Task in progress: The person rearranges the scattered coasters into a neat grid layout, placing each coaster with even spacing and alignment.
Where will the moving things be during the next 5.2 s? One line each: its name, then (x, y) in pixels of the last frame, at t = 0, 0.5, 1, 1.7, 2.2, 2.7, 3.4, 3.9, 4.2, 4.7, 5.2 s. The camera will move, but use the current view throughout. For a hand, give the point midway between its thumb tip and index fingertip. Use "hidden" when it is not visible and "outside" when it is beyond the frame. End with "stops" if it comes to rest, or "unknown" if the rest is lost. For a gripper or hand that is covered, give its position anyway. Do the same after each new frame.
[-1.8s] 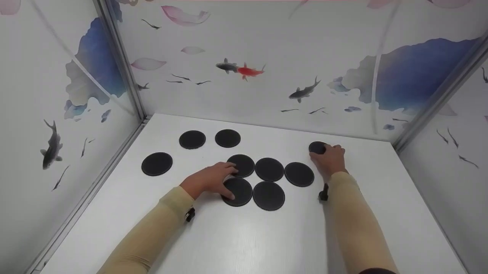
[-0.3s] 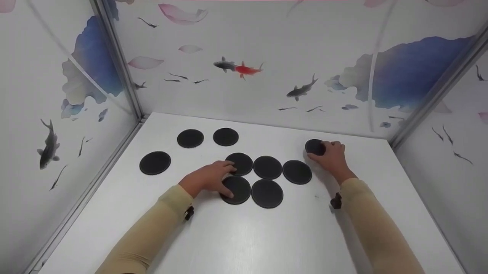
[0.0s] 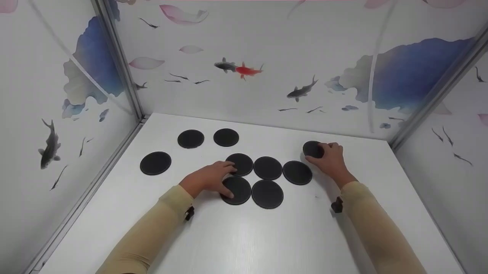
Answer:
round black coaster: (314, 150) (311, 153) (308, 159) (307, 168) (304, 175) (301, 182) (299, 190) (299, 193) (299, 194) (298, 196) (299, 198)
right hand: (316, 152) (313, 154) (309, 160) (307, 170) (304, 177) (301, 184) (299, 191) (299, 194) (299, 195) (298, 197) (297, 200)

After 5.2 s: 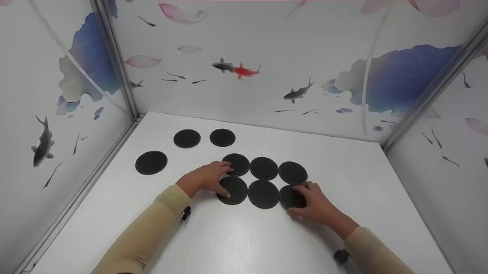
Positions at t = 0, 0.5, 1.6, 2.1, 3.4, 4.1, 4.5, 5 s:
right hand: (293, 200) (293, 200) (294, 200) (293, 200) (272, 180) (219, 160) (198, 157) (185, 156)

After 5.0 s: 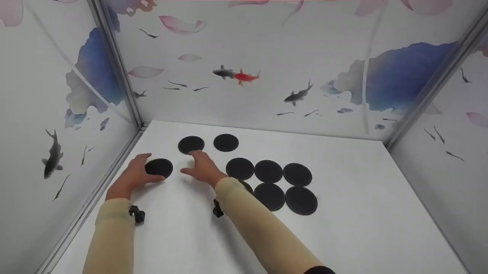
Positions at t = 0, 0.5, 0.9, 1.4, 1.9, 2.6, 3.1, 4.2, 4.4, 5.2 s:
round black coaster: (159, 169) (159, 169) (159, 169) (159, 168) (158, 169) (160, 168) (170, 162) (207, 178) (213, 183) (230, 198)
left hand: (162, 167) (163, 168) (161, 169) (162, 170) (162, 170) (163, 169) (173, 162) (210, 177) (215, 182) (233, 198)
right hand: (190, 162) (182, 167) (179, 167) (174, 169) (170, 171) (171, 170) (183, 163) (220, 180) (225, 185) (241, 201)

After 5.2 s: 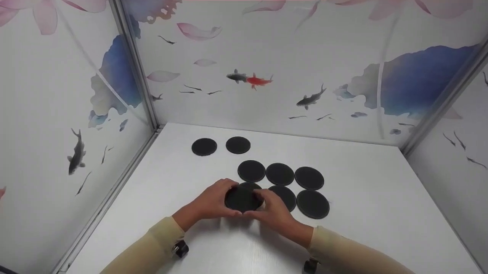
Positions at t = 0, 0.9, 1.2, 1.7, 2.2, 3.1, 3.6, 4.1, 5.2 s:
round black coaster: (242, 199) (248, 219) (247, 221) (247, 223) (247, 225) stops
left hand: (244, 199) (250, 217) (249, 220) (249, 226) (249, 228) (249, 228) (250, 228) (249, 228) (246, 211)
right hand: (252, 202) (257, 221) (255, 224) (254, 227) (255, 229) (256, 228) (256, 228) (257, 229) (305, 192)

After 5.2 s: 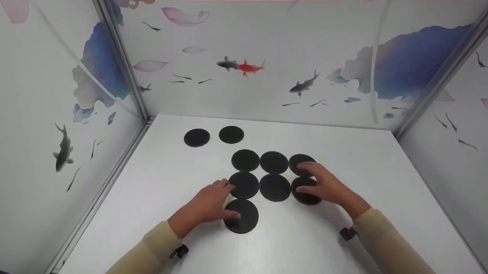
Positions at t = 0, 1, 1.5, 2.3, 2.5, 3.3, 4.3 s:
round black coaster: (197, 137) (197, 137) (197, 137) (198, 136) (199, 136) (198, 138) (228, 150)
left hand: (241, 201) (212, 164) (203, 145) (202, 137) (204, 137) (203, 138) (233, 149)

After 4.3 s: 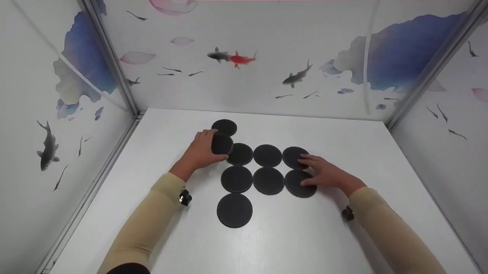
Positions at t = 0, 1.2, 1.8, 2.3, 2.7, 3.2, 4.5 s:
round black coaster: (220, 145) (244, 162) (251, 171) (261, 189) (266, 202) (271, 210) (271, 213)
left hand: (225, 144) (250, 164) (257, 172) (267, 190) (272, 201) (277, 210) (277, 214)

